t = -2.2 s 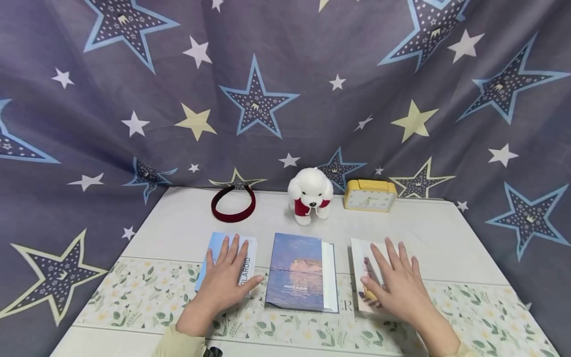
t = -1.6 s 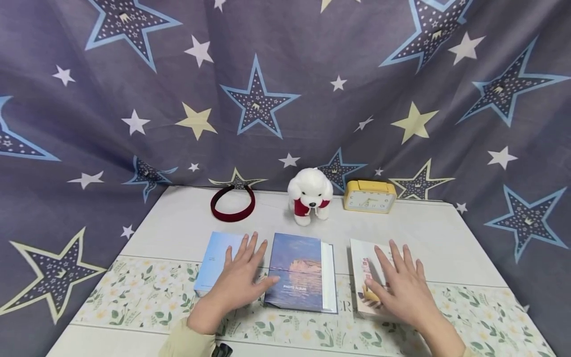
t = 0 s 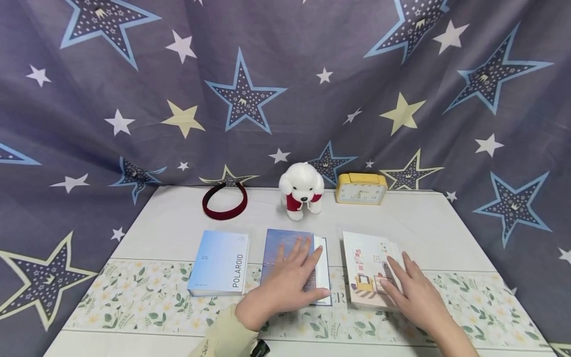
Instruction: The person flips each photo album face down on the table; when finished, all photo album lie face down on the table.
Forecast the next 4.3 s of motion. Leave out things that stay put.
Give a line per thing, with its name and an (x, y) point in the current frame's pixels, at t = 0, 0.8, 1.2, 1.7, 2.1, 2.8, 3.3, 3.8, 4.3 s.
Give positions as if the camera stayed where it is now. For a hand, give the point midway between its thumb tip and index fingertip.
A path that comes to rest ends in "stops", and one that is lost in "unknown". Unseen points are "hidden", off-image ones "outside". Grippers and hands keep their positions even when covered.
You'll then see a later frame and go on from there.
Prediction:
left hand: (320, 266) (352, 284) (361, 280) unknown
right hand: (377, 268) (387, 274) (392, 275) (391, 274) (396, 271) (409, 265) (409, 264) (418, 264) (422, 264)

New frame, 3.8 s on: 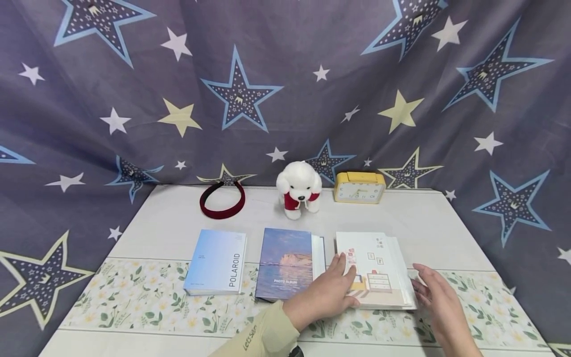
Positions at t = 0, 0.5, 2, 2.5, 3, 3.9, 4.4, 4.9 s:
left hand: (351, 283) (353, 282) (369, 273) (371, 271) (376, 270) (371, 266) (368, 260) (359, 256)
right hand: (416, 263) (419, 263) (401, 261) (382, 267) (379, 268) (373, 269) stops

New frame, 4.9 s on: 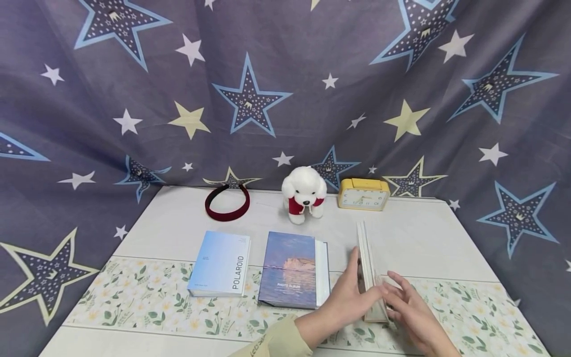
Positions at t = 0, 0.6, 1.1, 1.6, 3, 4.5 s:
white illustrated photo album: (368, 268) (370, 267) (372, 264) (378, 268) (379, 273) (374, 276)
left hand: (365, 261) (355, 260) (352, 267) (356, 273) (356, 283) (360, 289)
right hand: (378, 276) (378, 281) (387, 281) (394, 282) stops

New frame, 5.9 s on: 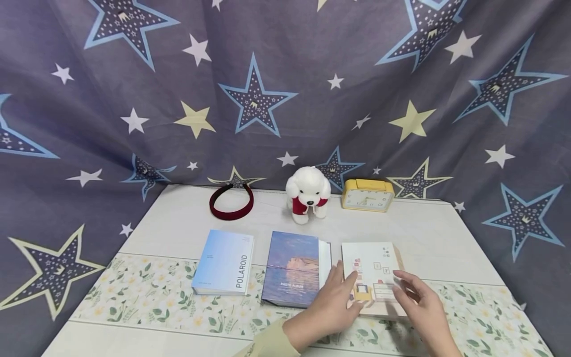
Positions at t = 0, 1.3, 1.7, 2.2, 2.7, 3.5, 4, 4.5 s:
left hand: (353, 286) (302, 268) (291, 270) (287, 273) (288, 277) (285, 278) (282, 277) unknown
right hand: (387, 277) (366, 275) (357, 275) (345, 274) (330, 276) (317, 282) (321, 278) (321, 278)

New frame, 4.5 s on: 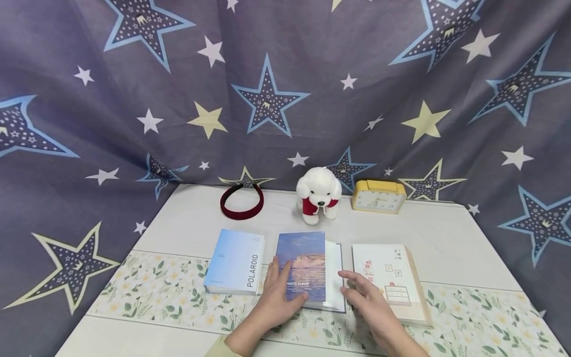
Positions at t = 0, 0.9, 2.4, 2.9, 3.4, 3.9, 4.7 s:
purple seascape photo album: (305, 269) (305, 267) (301, 262) (299, 260) (297, 259) (294, 257) (289, 255)
right hand: (333, 279) (339, 273) (329, 263) (322, 265) (314, 266) (305, 269) (293, 274)

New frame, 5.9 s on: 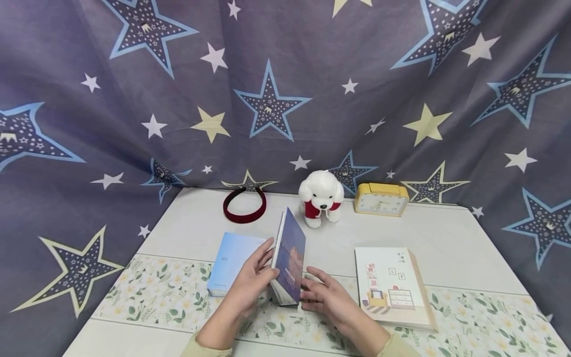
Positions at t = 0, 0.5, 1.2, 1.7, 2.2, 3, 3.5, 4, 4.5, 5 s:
purple seascape photo album: (288, 257) (296, 257) (301, 258) (304, 262) (306, 265) (306, 268) stops
left hand: (270, 253) (274, 254) (272, 256) (276, 264) (276, 271) stops
right hand: (301, 272) (311, 274) (320, 274) (323, 278) (323, 279) (321, 282) stops

